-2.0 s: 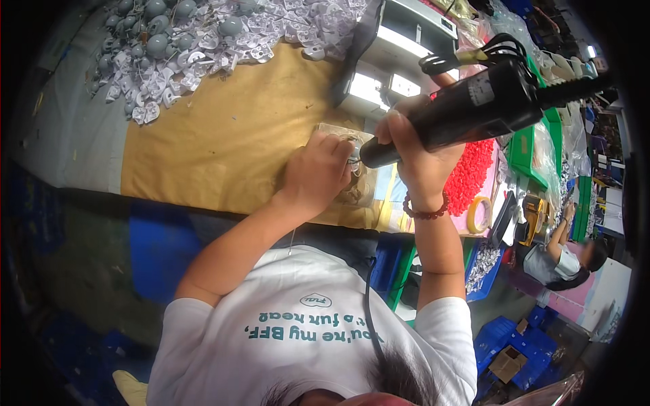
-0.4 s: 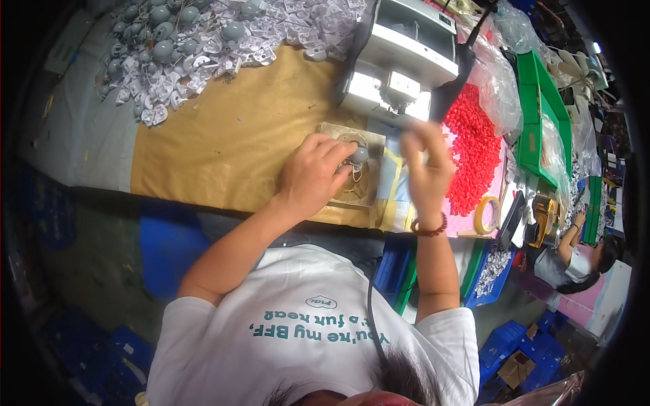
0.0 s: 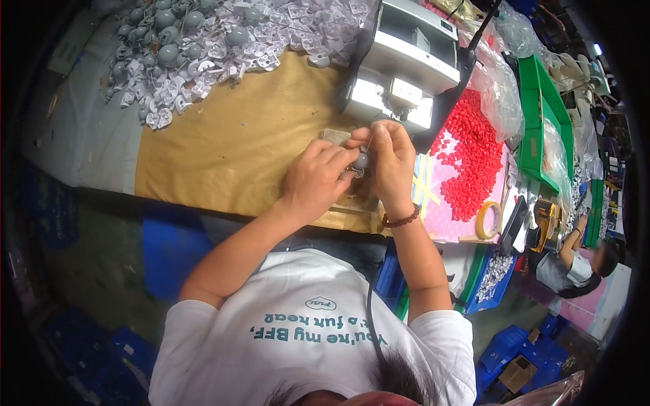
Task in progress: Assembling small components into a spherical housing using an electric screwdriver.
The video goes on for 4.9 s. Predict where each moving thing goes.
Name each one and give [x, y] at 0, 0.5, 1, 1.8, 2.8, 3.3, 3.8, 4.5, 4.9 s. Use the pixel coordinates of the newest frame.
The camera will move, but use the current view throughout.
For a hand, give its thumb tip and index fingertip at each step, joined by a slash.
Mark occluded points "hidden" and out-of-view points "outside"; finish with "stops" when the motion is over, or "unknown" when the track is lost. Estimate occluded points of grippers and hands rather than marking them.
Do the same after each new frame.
gray ball assembly with white housing: [356, 162] [305, 176] outside hidden hidden hidden hidden hidden hidden
small red plastic insert: hidden hidden hidden hidden [370, 168] [360, 167] [351, 165] stops
gray spherical housing with cord: hidden hidden hidden hidden hidden [170, 53] outside [306, 127] [329, 199]
left hand: [350, 176]/[354, 156] [319, 154]/[326, 145] [324, 2]/outside [297, 123]/[302, 107] [343, 179]/[359, 156] [295, 112]/[300, 83] outside [290, 139]/[325, 86] [337, 213]/[334, 181]
right hand: [379, 126]/[371, 127] [429, 137]/[417, 132] [472, 138]/[466, 134] [464, 132]/[463, 133] [373, 177]/[374, 166] [355, 182]/[354, 169] [382, 169]/[387, 152] [348, 140]/[347, 98] [360, 195]/[352, 181]

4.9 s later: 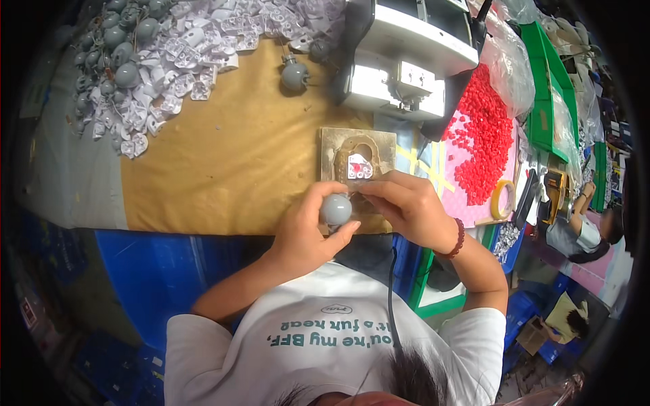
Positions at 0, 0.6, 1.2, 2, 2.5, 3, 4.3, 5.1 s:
black electric screwdriver: [456, 88] [456, 88] [456, 88] [456, 88] [456, 88] [456, 88] [463, 73] [485, 54]
gray spherical housing with cord: [336, 209] [338, 186] [334, 175] [342, 168] [342, 166] [343, 163] hidden hidden
small gray round cap: hidden hidden hidden hidden hidden [412, 157] [366, 153] [366, 152]
left hand: [347, 222]/[339, 188] [344, 198]/[345, 167] [344, 189]/[342, 155] [339, 176]/[351, 155] [333, 181]/[359, 165] [329, 179]/[355, 166] [355, 174]/[363, 156] [355, 174]/[360, 152]
right hand: [371, 201]/[361, 188] [374, 189]/[364, 172] [378, 181]/[365, 159] [374, 195]/[364, 176] [396, 189]/[382, 170] [407, 165]/[412, 146] [450, 79]/[464, 67] [423, 42]/[437, 24]

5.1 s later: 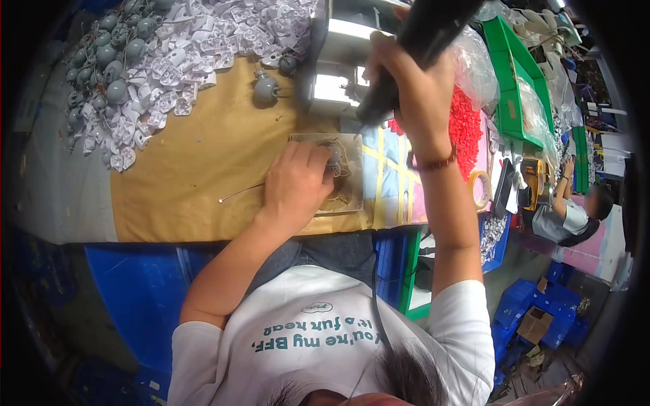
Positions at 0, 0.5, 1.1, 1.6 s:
black electric screwdriver: [418, 46] [436, 108] [438, 152] [460, 108]
right hand: [369, 46]/[383, 29] [349, 132]/[380, 78] [341, 156]/[368, 118] [428, 99]/[434, 84]

